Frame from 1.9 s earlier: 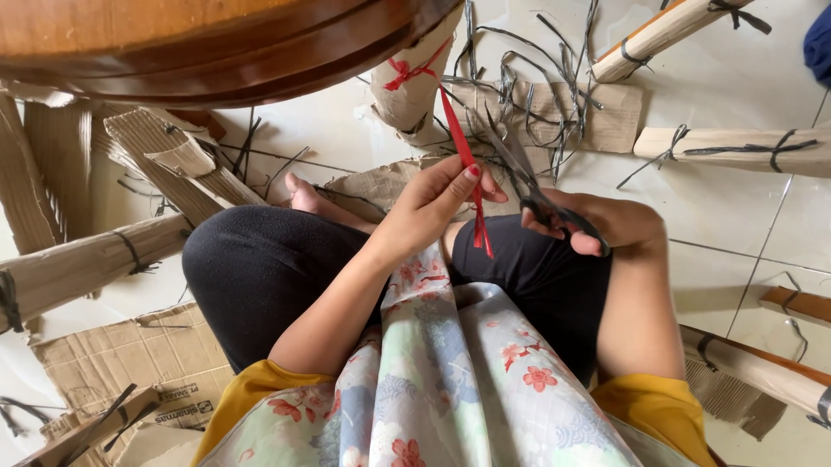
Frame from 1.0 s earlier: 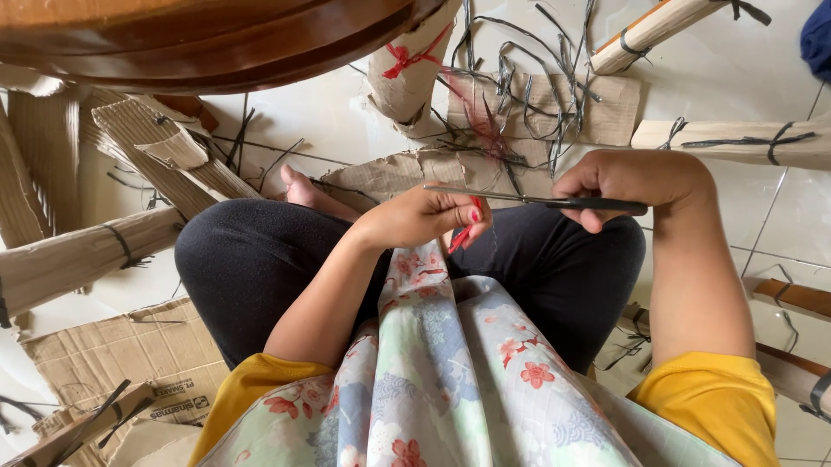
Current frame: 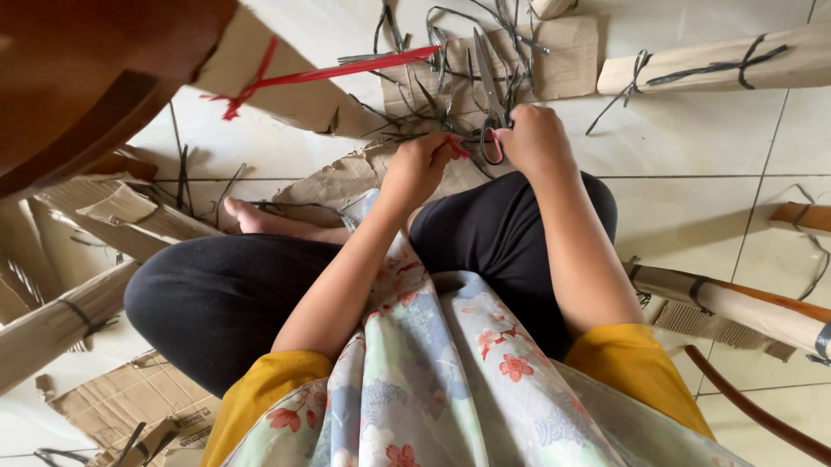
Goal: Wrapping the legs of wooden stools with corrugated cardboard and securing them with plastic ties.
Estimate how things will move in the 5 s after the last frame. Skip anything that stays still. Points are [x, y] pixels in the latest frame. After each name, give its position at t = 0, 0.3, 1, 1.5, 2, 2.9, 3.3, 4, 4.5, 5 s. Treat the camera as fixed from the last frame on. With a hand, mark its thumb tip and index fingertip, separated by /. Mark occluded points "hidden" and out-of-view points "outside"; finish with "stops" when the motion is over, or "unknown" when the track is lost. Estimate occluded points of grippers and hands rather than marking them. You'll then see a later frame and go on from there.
short red plastic tie piece: [457, 147] [496, 151] stops
black plastic tie: hidden hidden [436, 74] [407, 17] [367, 77] [281, 138] [339, 151] [333, 160] [337, 164] [301, 161]
left hand: [449, 149]/[455, 148] [494, 166]/[492, 143] [362, 219]/[361, 184] [327, 217]/[299, 218] [248, 99]/[248, 86] [280, 171]/[292, 173] [330, 170]/[330, 168] [322, 158]/[335, 156] [313, 162]/[324, 163] [281, 159]/[278, 152]
right hand: [500, 139]/[515, 126] [505, 106]/[501, 105] [431, 97]/[434, 87] [439, 37]/[445, 26] [371, 23]/[364, 31] [347, 108]/[344, 123] [347, 138]/[335, 146] [320, 168]/[319, 175] [326, 154]/[321, 161] [310, 162]/[312, 170]

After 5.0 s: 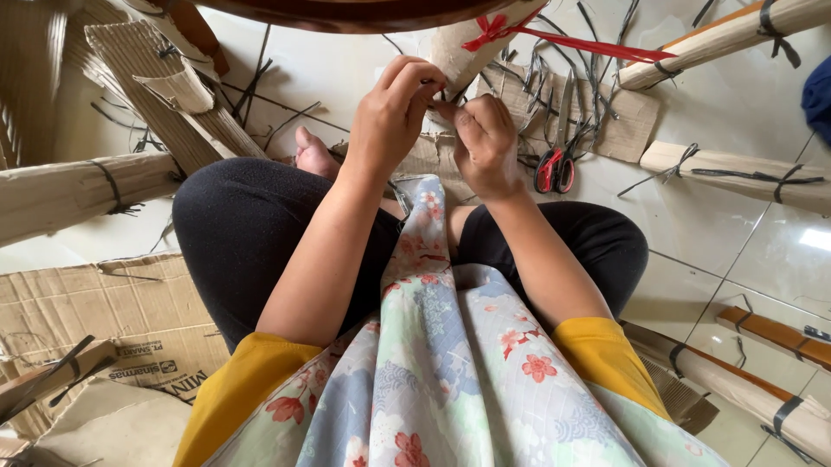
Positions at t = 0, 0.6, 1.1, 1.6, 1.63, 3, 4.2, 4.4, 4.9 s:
left hand: [431, 88]/[439, 80] [407, 108]/[398, 86] [397, 98]/[416, 90] [419, 83]/[437, 84] [423, 93]/[441, 92] [433, 92]/[444, 102] [440, 102]/[439, 92] [441, 101]/[439, 90] [443, 99]/[438, 99]
right hand: [444, 105]/[446, 112] [452, 113]/[448, 110] [456, 121]/[465, 119] [454, 145]/[447, 147] [459, 145]/[452, 146] [445, 132]/[454, 135] [453, 112]/[451, 112] [454, 113]/[453, 111] [445, 116]/[448, 112]

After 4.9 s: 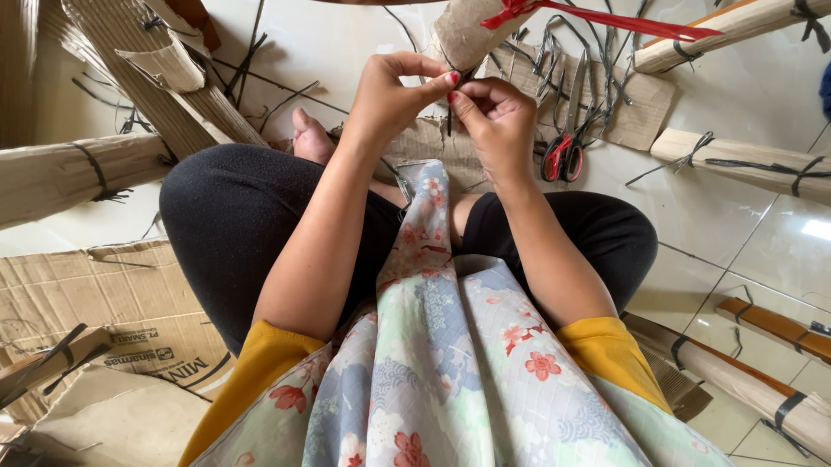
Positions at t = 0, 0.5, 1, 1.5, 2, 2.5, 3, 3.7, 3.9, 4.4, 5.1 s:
black plastic tie: [458, 78] [458, 75] [454, 73] [460, 79] [458, 75] [458, 77] [462, 77] [487, 67] stops
black plastic tie: hidden hidden hidden hidden hidden hidden hidden hidden [533, 75] [566, 64] [673, 17]
left hand: [450, 80]/[445, 80] [447, 74]/[442, 86] [450, 85]/[441, 88] [447, 87]/[451, 72] [443, 81]/[446, 73] [434, 64]/[438, 46] [443, 54]/[445, 39] [493, 164]/[501, 149] [491, 148]/[501, 134] [494, 136]/[509, 124] [562, 130]/[574, 78]
right hand: [453, 99]/[456, 94] [459, 86]/[465, 73] [462, 85]/[465, 76] [464, 86]/[489, 65] [458, 86]/[481, 68] [469, 98]/[489, 94] [475, 109]/[499, 111] [521, 120]/[525, 113] [540, 82]/[538, 74] [579, 59]/[567, 52] [627, 45]/[628, 35]

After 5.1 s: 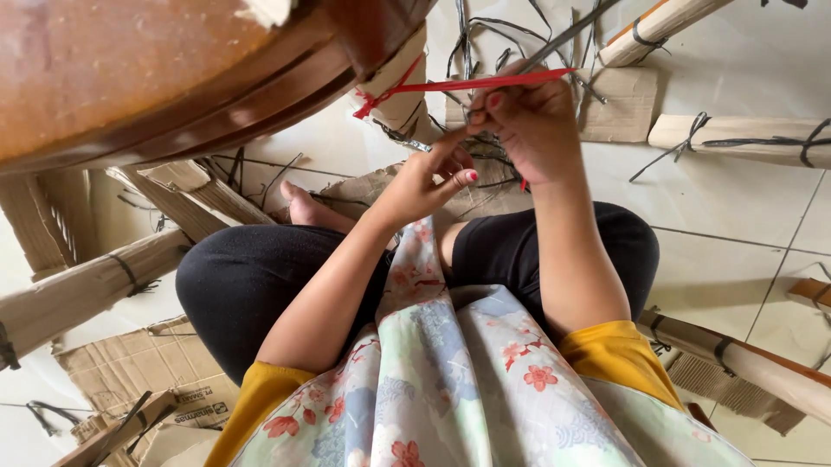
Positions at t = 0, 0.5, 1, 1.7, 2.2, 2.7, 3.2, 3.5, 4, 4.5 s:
black plastic tie: [526, 67] [462, 135] [511, 11] [430, 93] [365, 122] [358, 120] [360, 130] [388, 169] [415, 165] [410, 175]
left hand: [477, 178]/[478, 127] [455, 139]/[462, 137] [389, 187]/[365, 177] [351, 104]/[350, 94] [343, 140]/[364, 147] [336, 134]/[344, 137] [340, 155]/[344, 152] [391, 195]/[398, 190] [407, 166]/[403, 161] [406, 164]/[404, 156]
right hand: [493, 101]/[491, 92] [466, 124]/[472, 135] [573, 33]/[578, 22] [432, 94]/[428, 68] [421, 120]/[410, 114] [375, 145]/[403, 116] [375, 121]/[410, 103] [366, 133]/[405, 104] [424, 159]/[420, 164] [403, 205]/[409, 207]

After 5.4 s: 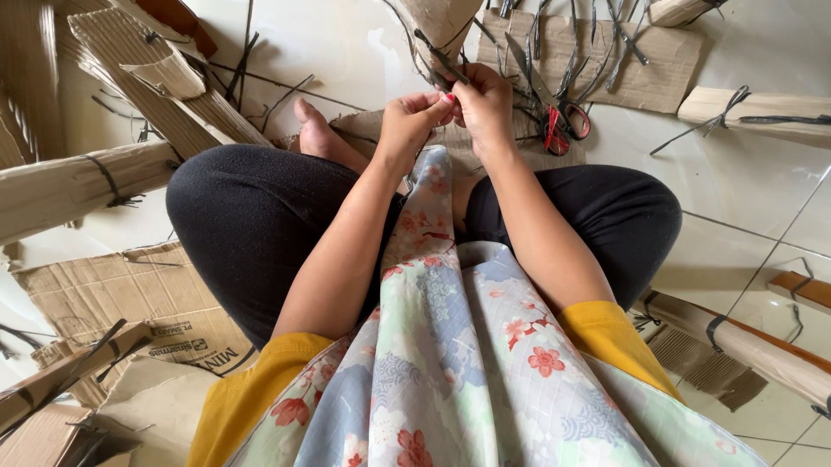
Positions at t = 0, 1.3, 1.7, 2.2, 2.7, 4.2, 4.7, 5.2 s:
black plastic tie: [444, 88] [430, 89] [428, 81] [431, 76] [446, 85] [433, 95] [429, 91] [425, 93]
left hand: [448, 99]/[451, 103] [399, 65]/[399, 66] [380, 54]/[379, 56] [403, 65]/[411, 42] [442, 84]/[440, 88] [432, 80]/[433, 81] [431, 84]/[431, 80] [426, 76]/[429, 80]
right hand: [449, 77]/[449, 82] [450, 133]/[446, 128] [458, 117]/[453, 115] [468, 72]/[460, 69] [462, 107]/[465, 113] [440, 80]/[431, 84] [432, 81]/[426, 84] [432, 92]/[431, 83]

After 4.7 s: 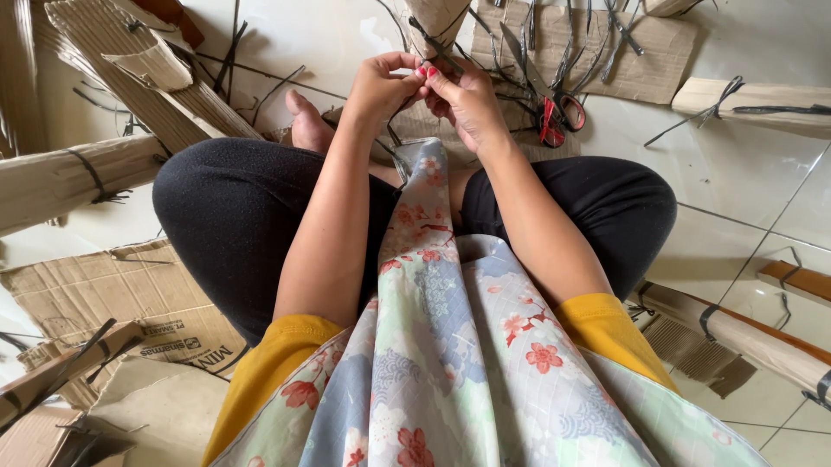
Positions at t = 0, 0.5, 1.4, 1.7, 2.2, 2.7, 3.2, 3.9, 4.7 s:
black plastic tie: [423, 80] [419, 83] [428, 76] [422, 63] [429, 84] [426, 73] [424, 69] [425, 74] [456, 124]
left hand: [426, 73]/[425, 69] [419, 65]/[423, 70] [425, 69]/[426, 71] [421, 71]/[407, 59] [417, 78]/[427, 60] [410, 70]/[409, 61] [401, 54]/[401, 49] [401, 43]/[398, 37] [478, 242]/[473, 221]
right hand: [426, 70]/[420, 73] [426, 82]/[425, 72] [434, 69]/[438, 64] [435, 72]/[444, 59] [435, 73]/[446, 48] [433, 72]/[437, 62] [430, 97]/[428, 98] [475, 117]/[455, 122] [479, 152]/[491, 126]

